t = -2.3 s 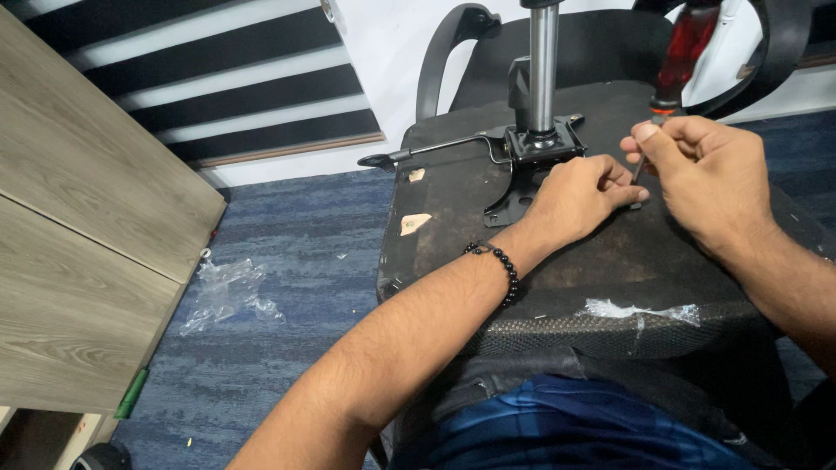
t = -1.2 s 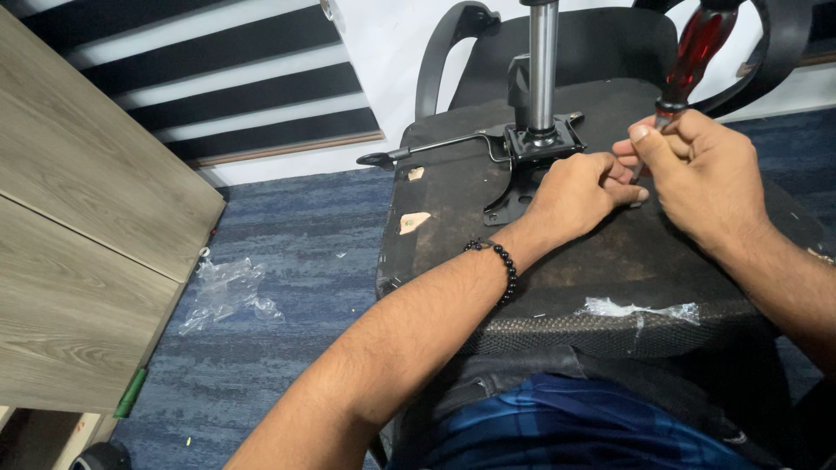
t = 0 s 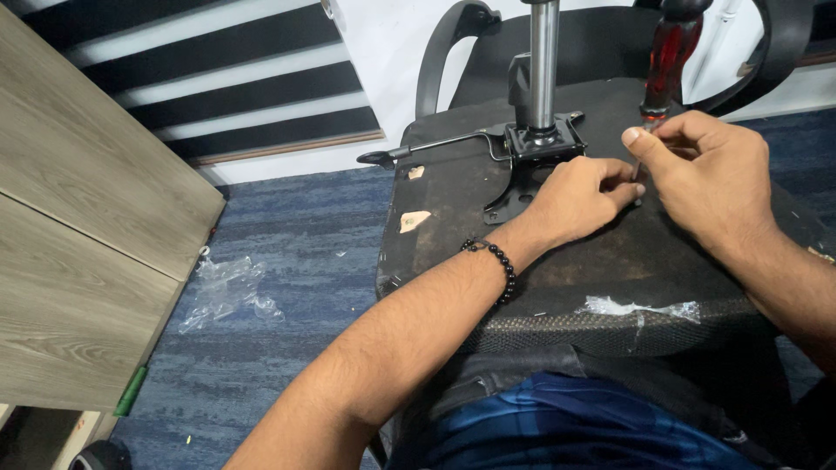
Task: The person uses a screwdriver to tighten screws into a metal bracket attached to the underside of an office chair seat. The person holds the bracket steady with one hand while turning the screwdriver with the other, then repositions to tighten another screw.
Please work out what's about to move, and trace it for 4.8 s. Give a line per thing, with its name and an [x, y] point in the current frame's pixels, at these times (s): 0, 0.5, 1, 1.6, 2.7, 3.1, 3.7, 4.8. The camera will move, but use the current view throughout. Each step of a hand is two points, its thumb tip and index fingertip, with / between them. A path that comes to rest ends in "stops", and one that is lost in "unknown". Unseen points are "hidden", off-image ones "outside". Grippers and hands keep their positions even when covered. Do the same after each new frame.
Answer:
screwdriver with red and black handle: [656, 99] [669, 94] [668, 93] [669, 92] [661, 94] [678, 88] [664, 94] [668, 90]
left hand: [640, 190]/[636, 184] [641, 191]/[637, 185] [648, 193]/[621, 188] [643, 197]/[620, 190] [645, 193]/[620, 184] [624, 195]/[642, 181] [638, 200]/[623, 183] [639, 195]/[638, 179]
right hand: [634, 138]/[648, 146] [644, 132]/[638, 140] [650, 130]/[657, 132] [648, 131]/[646, 138] [640, 133]/[657, 132] [654, 127]/[654, 131] [639, 134]/[638, 144] [648, 129]/[642, 137]

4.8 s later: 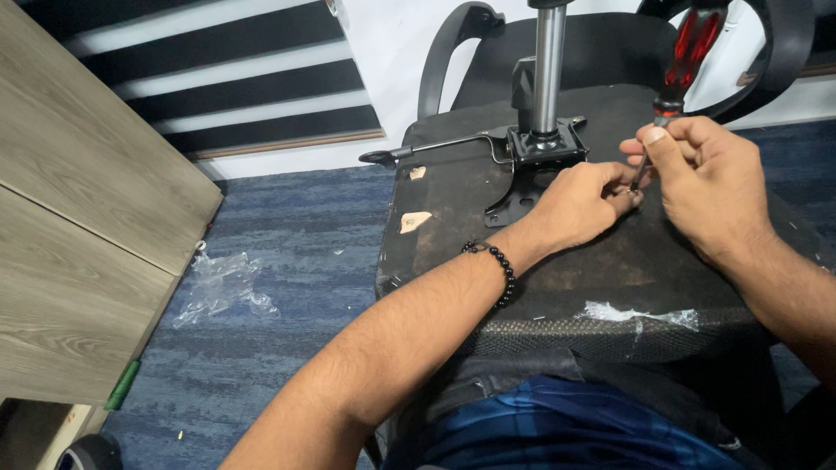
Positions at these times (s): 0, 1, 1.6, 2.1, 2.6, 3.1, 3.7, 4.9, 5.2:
screwdriver with red and black handle: [671, 95] [669, 98] [673, 99] [670, 97] [673, 97] [677, 96] [668, 93] [724, 104] [692, 104]
left hand: [640, 199]/[639, 184] [639, 199]/[637, 190] [647, 204]/[625, 191] [632, 203]/[631, 191] [645, 205]/[608, 200] [639, 204]/[623, 197] [650, 206]/[612, 197] [645, 213]/[616, 222] [636, 218]/[607, 224]
right hand: [651, 134]/[644, 141] [651, 135]/[652, 138] [648, 140]/[663, 129] [650, 138]/[650, 138] [645, 138]/[637, 143] [653, 136]/[643, 137] [645, 142]/[633, 143] [710, 97]/[692, 122] [693, 106]/[671, 133]

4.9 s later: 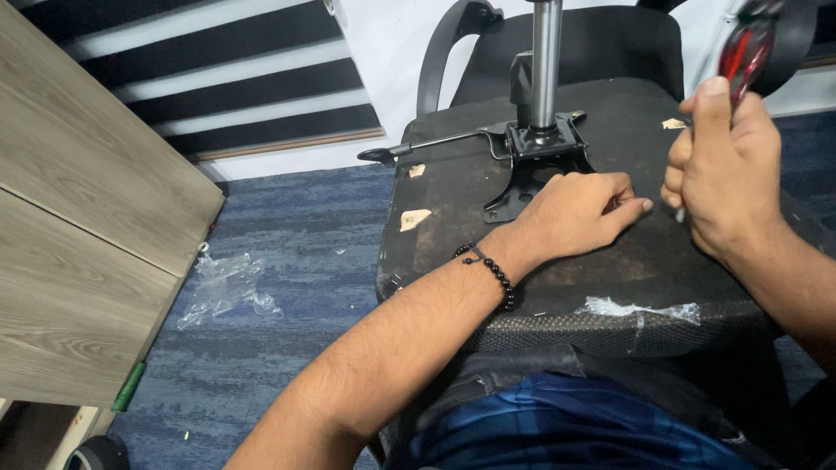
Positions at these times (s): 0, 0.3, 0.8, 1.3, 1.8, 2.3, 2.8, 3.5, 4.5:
screwdriver with red and black handle: [726, 94] [694, 95] [664, 108] [659, 109] [655, 108] [663, 103] [640, 117] [598, 115] [599, 113]
left hand: [647, 206]/[618, 216] [638, 211]/[608, 218] [581, 217]/[572, 200] [555, 230]/[565, 210] [603, 229]/[613, 221] [595, 213]/[609, 206] [559, 177]/[573, 190] [532, 189]/[495, 179] [538, 228]/[487, 203]
right hand: [712, 87]/[694, 113] [695, 97]/[673, 125] [654, 118]/[657, 136] [646, 120]/[653, 135] [644, 122]/[652, 138] [655, 115]/[654, 131] [603, 127]/[622, 158] [568, 121]/[568, 125] [573, 119]/[584, 137]

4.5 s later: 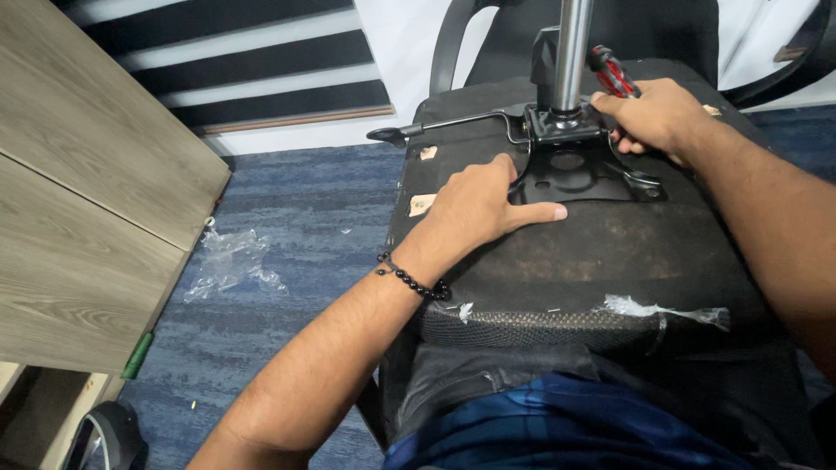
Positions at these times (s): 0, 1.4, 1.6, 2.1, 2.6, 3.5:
screwdriver with red and black handle: [628, 95] [808, 142] [824, 167] outside [777, 70] [810, 111]
black office chair seat with metal bracket: [594, 204] [617, 204] [612, 216] [618, 207] [604, 195] [603, 203]
left hand: [559, 218]/[505, 189] [545, 203]/[509, 185] [543, 204]/[517, 174] [544, 192]/[515, 168] [518, 268]/[509, 222] [438, 233]/[446, 207]
right hand: [600, 102]/[610, 122] [765, 149]/[777, 158] [777, 169]/[794, 183] [800, 166]/outside [727, 86]/[735, 87] [768, 115]/[780, 109]

